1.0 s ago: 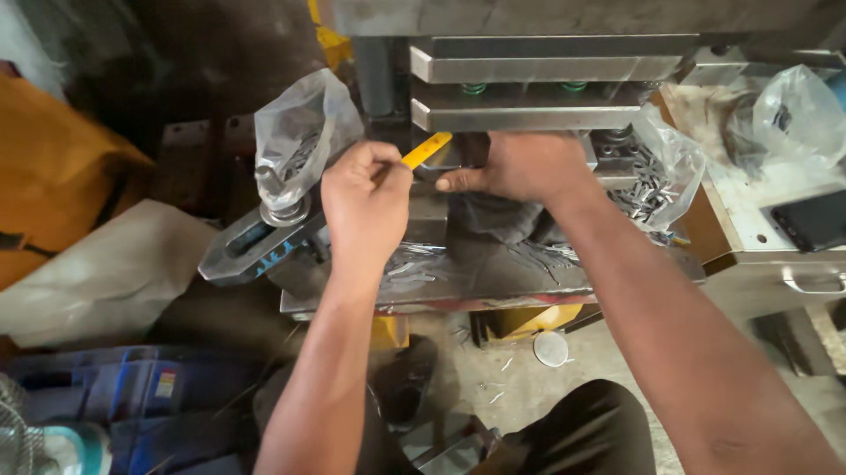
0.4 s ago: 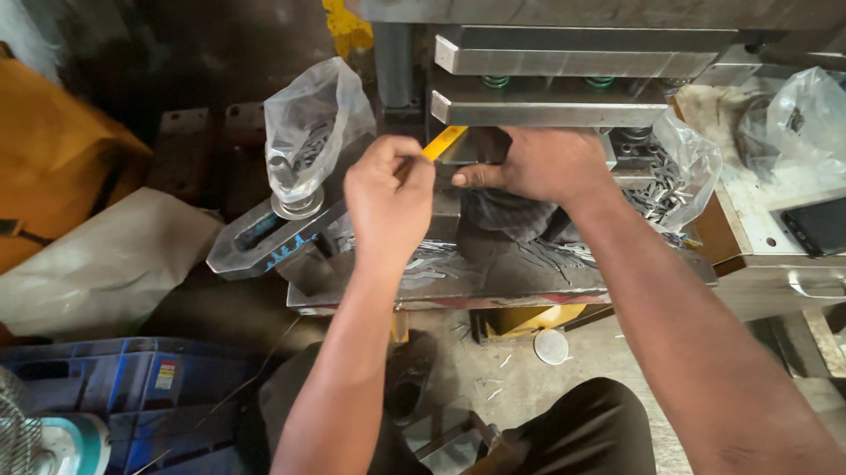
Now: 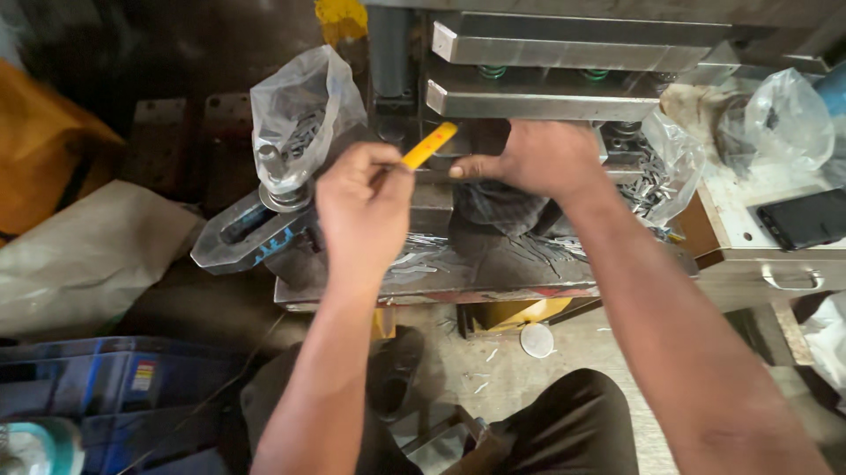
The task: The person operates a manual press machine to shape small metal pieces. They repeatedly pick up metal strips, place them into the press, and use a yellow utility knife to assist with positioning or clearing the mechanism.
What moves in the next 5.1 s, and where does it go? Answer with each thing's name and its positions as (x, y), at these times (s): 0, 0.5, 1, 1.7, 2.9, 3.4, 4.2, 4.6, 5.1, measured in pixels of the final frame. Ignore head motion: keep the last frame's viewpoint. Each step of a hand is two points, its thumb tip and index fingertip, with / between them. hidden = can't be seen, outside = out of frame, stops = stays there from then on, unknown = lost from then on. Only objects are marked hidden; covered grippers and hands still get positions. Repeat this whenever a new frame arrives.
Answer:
yellow utility knife: (422, 152) (446, 141) (455, 141) hidden (447, 131) (431, 130) (366, 152) (373, 167) (383, 159)
left hand: (402, 166)/(401, 161) (430, 150)/(431, 147) (435, 156)/(433, 151) (454, 177)/(442, 167) (431, 141)/(431, 140) (417, 142)/(418, 143) (359, 176)/(360, 168) (366, 180)/(370, 173) (374, 177)/(373, 178)
right hand: (454, 178)/(494, 105) (451, 175)/(492, 96) (451, 172)/(494, 102) (421, 177)/(455, 143) (456, 172)/(494, 89) (462, 175)/(472, 97) (427, 147)/(429, 141) (323, 103)/(301, 86) (447, 187)/(455, 111)

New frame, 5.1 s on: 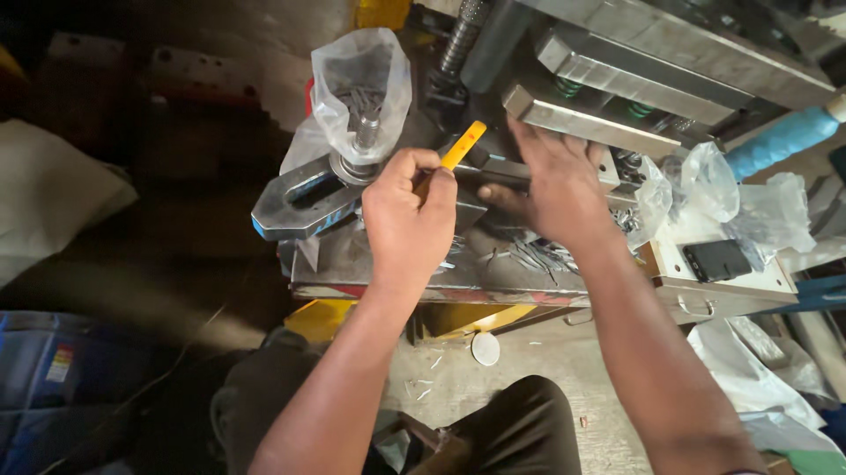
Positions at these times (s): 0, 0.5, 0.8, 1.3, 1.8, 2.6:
right hand: (489, 191)/(517, 122) (518, 168)/(520, 160) (514, 166)/(516, 158) (514, 166)/(521, 153) (517, 171)/(521, 153) (491, 181)/(514, 117)

